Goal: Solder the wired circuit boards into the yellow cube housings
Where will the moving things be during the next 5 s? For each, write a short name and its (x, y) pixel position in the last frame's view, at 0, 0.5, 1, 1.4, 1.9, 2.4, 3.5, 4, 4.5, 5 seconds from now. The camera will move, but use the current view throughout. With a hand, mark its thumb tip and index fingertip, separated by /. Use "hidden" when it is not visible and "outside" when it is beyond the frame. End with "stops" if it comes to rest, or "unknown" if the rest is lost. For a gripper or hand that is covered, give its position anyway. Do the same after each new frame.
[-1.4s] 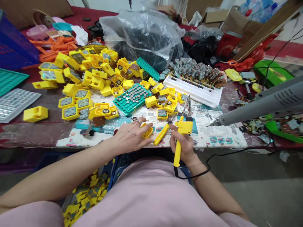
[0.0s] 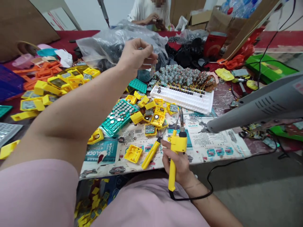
yellow soldering gun: (178, 145) (178, 146) (144, 140) (146, 139) (144, 138) (142, 133) (142, 138) (148, 153) (165, 175) (155, 176)
yellow cube housing: (134, 154) (134, 154) (135, 155) (135, 155) (128, 160) (131, 155) (136, 156) (133, 159) stops
small wired circuit board: (152, 71) (106, 134) (113, 162) (114, 160) (114, 159) (111, 161) hidden (118, 160) (124, 154) hidden
left hand: (153, 49)/(152, 52) (113, 130)/(115, 127) (124, 170)/(127, 153) (120, 159)/(123, 153) (119, 155)/(124, 154) (118, 159)/(122, 158) (126, 167)/(131, 168) (124, 158)/(127, 158) (127, 156)/(127, 156) (128, 156)/(127, 155)
right hand: (165, 154)/(161, 150) (161, 159)/(161, 154) (136, 161)/(131, 153) (134, 166)/(134, 151) (127, 173)/(131, 152) (137, 159)/(130, 148) (134, 166)/(130, 151) (139, 182)/(135, 165) (168, 182)/(168, 165) (158, 186)/(160, 186)

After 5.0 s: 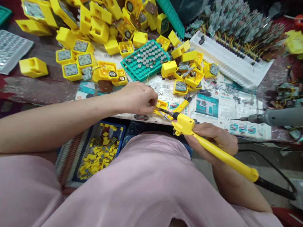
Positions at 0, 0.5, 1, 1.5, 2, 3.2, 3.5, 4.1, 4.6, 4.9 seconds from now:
yellow soldering gun: (187, 126) (195, 124) (196, 125) (199, 120) (202, 120) (185, 122) (182, 122) (193, 121) (195, 123) (186, 123)
small wired circuit board: hidden hidden hidden hidden (137, 101) (150, 100) stops
left hand: (151, 106)/(149, 106) (151, 106)/(150, 106) (152, 106)/(151, 107) (153, 106)/(152, 107) (146, 103)/(147, 103) (154, 102)/(153, 104) stops
right hand: (186, 135)/(193, 134) (192, 132)/(199, 133) (194, 133)/(201, 131) (197, 129)/(210, 117) (200, 129)/(215, 115) (184, 130)/(190, 131) (181, 130)/(190, 132) (191, 132)/(203, 124) (191, 132)/(205, 120) (185, 131)/(191, 132)

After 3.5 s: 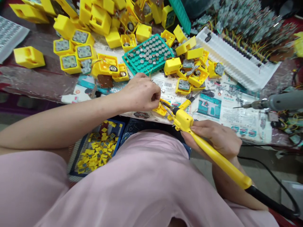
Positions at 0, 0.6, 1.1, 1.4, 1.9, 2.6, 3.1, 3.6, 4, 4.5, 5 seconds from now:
yellow soldering gun: (185, 122) (196, 122) (197, 124) (188, 123) (196, 123) (222, 113) (200, 107) (213, 106) (222, 110) (192, 97) (193, 99)
yellow cube housing: (161, 108) (161, 108) (161, 108) (161, 108) (161, 108) (162, 107) (136, 87) (130, 80) stops
yellow cube housing with board and speaker: (184, 86) (184, 86) (184, 86) (184, 86) (184, 86) (184, 86) (184, 86) (184, 86) (178, 94) (172, 110) (170, 113)
left hand: (157, 100)/(155, 102) (156, 100)/(155, 101) (157, 101)/(155, 101) (157, 101)/(155, 101) (156, 101)/(155, 101) (160, 106)/(161, 94) (136, 94)/(144, 80) (165, 95)/(167, 87) (175, 102)/(177, 87) (169, 113)/(166, 106) (166, 103)/(169, 99)
right hand: (183, 131)/(192, 133) (193, 133)/(206, 126) (192, 133)/(208, 122) (186, 131)/(193, 133) (192, 131)/(198, 134) (208, 136)/(230, 111) (172, 119)/(181, 109) (185, 118)/(197, 111) (191, 119)/(207, 113) (170, 119)/(177, 104) (168, 121)/(177, 104)

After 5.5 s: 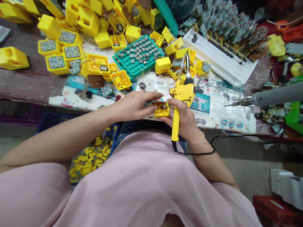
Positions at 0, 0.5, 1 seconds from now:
left hand: (155, 107)/(162, 98) (146, 110)/(152, 108) (159, 107)/(154, 103)

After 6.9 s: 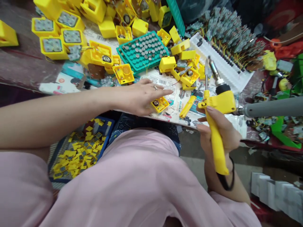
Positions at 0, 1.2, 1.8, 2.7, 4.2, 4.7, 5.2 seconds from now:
yellow soldering gun: (219, 106) (187, 101) (210, 98) (281, 100) (198, 113) (186, 105) (220, 102)
yellow cube housing with board and speaker: (160, 104) (161, 101) (157, 83) (159, 97) (104, 41) (100, 43) (97, 45)
yellow-handled cutters: (188, 106) hidden (186, 107) (254, 109) (186, 117) (171, 115) (173, 111)
left hand: (156, 109)/(171, 94) (162, 108)/(159, 94) (157, 84)/(162, 79) (152, 82)/(168, 99) (115, 53)/(101, 26) (129, 54)/(126, 57) (170, 76)/(174, 73)
right hand: (189, 128)/(207, 109) (172, 111)/(169, 108) (196, 111)/(190, 102) (222, 106)/(261, 103) (186, 121)/(179, 118) (180, 117)/(171, 112) (196, 111)/(201, 107)

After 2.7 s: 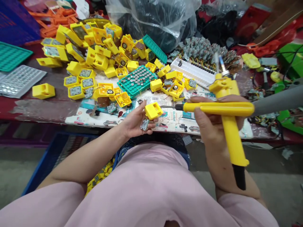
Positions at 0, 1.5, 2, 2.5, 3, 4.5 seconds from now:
yellow soldering gun: (227, 98) (189, 119) (179, 114) (204, 106) (198, 109) (164, 103)
yellow cube housing with board and speaker: (153, 111) (108, 81) (105, 83) (103, 84) stops
yellow cube housing with board and speaker: (156, 84) (156, 84) (156, 84) (157, 83) (152, 94) (152, 122)
yellow-handled cutters: (213, 108) (179, 124) (166, 124) (167, 121) (167, 121) hidden
left hand: (146, 101)/(159, 111) (115, 87)/(105, 73) (126, 84)/(125, 86) (158, 94)/(162, 90) (149, 98)/(150, 91) (144, 117)/(150, 114)
right hand: (193, 110)/(216, 103) (181, 128)/(173, 126) (176, 125)/(167, 122) (187, 117)/(187, 113) (183, 119)/(182, 115) (151, 129)/(150, 113)

